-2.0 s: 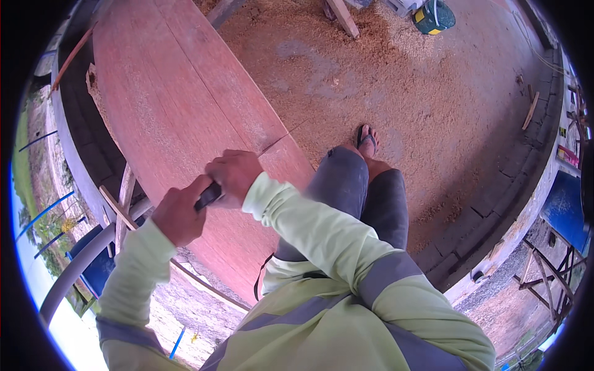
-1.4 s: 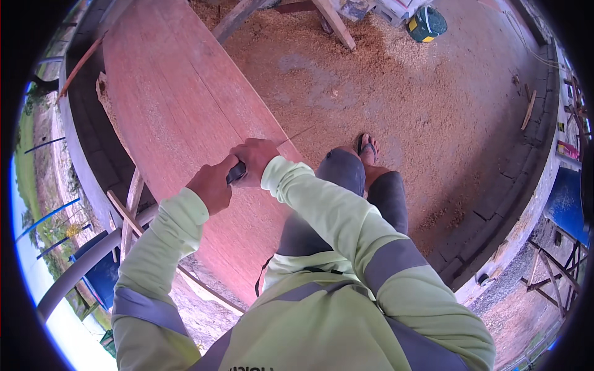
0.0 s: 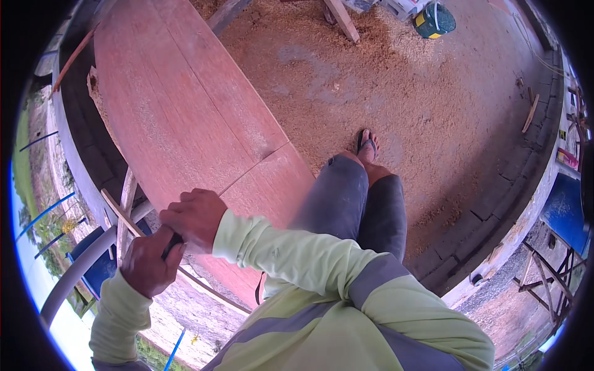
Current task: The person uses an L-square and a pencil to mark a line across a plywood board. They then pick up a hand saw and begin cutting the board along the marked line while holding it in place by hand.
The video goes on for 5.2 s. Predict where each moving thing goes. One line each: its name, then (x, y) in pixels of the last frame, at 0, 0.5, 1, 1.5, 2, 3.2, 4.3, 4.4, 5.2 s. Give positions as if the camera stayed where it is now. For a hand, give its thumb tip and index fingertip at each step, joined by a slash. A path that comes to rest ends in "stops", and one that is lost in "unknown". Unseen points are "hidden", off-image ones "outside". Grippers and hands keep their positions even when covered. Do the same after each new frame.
hand saw with black handle: (175, 240) (174, 235) (162, 252) (162, 246) (159, 246) (236, 180) (201, 216) (180, 233) (243, 166)
left hand: (183, 245)/(180, 229) (185, 239)/(181, 224) (175, 254)/(170, 238) (177, 247)/(172, 221) (172, 249)/(170, 220) (239, 192)/(228, 176) (226, 205)/(218, 193) (217, 216)/(210, 202) (238, 183)/(229, 168)
right hand: (180, 236)/(174, 223) (180, 228)/(174, 213) (169, 242)/(162, 228) (168, 238)/(161, 224) (167, 240)/(162, 225) (232, 189)/(229, 176) (214, 203)/(210, 189) (193, 221)/(188, 206) (231, 184)/(232, 164)

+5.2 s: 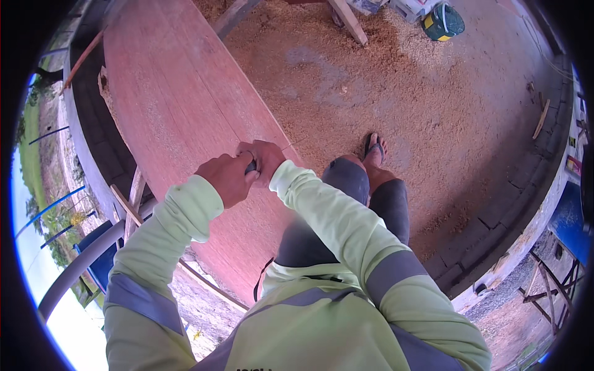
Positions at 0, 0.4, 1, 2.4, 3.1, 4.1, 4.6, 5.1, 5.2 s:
hand saw with black handle: (251, 166) (235, 185) (237, 179) (207, 203) (192, 206) (232, 174) (231, 176) (97, 173) (94, 136)
left hand: (245, 182)/(237, 166) (209, 213)/(222, 178) (215, 206)/(233, 168) (189, 236)/(204, 187) (183, 221)/(204, 183) (221, 190)/(236, 162) (217, 192)/(235, 164) unknown
right hand: (239, 182)/(241, 163) (223, 184)/(232, 173) (227, 173)/(240, 165) (195, 200)/(211, 186) (192, 197)/(207, 183) (221, 180)/(228, 165) (215, 187)/(224, 171) (169, 159)/(183, 46) (304, 54)/(332, 29)

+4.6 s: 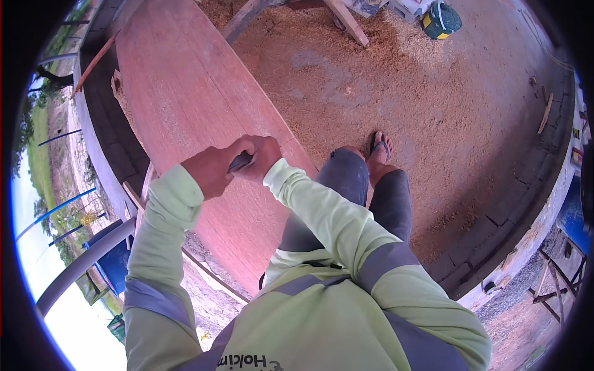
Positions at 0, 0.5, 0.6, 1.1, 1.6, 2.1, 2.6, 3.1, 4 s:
hand saw with black handle: (241, 161) (122, 151) (122, 120) (184, 155) (239, 204) (242, 217) (240, 149) (240, 152) (226, 171)
left hand: (228, 175)/(245, 149) (49, 257)/(39, 213) (68, 225)/(66, 198) (177, 222)/(179, 219) (262, 278)/(246, 267) (263, 306)/(238, 288) (250, 170)/(239, 160) (246, 174)/(237, 166) (224, 212)/(215, 197)
right hand: (228, 172)/(235, 158) (191, 128)/(207, 44) (302, 54)/(326, 33) (427, 199)/(435, 196) (440, 102)/(443, 98) (312, 92)/(322, 86) (270, 106)/(279, 109) (269, 121)/(279, 119) (259, 113)/(272, 109)

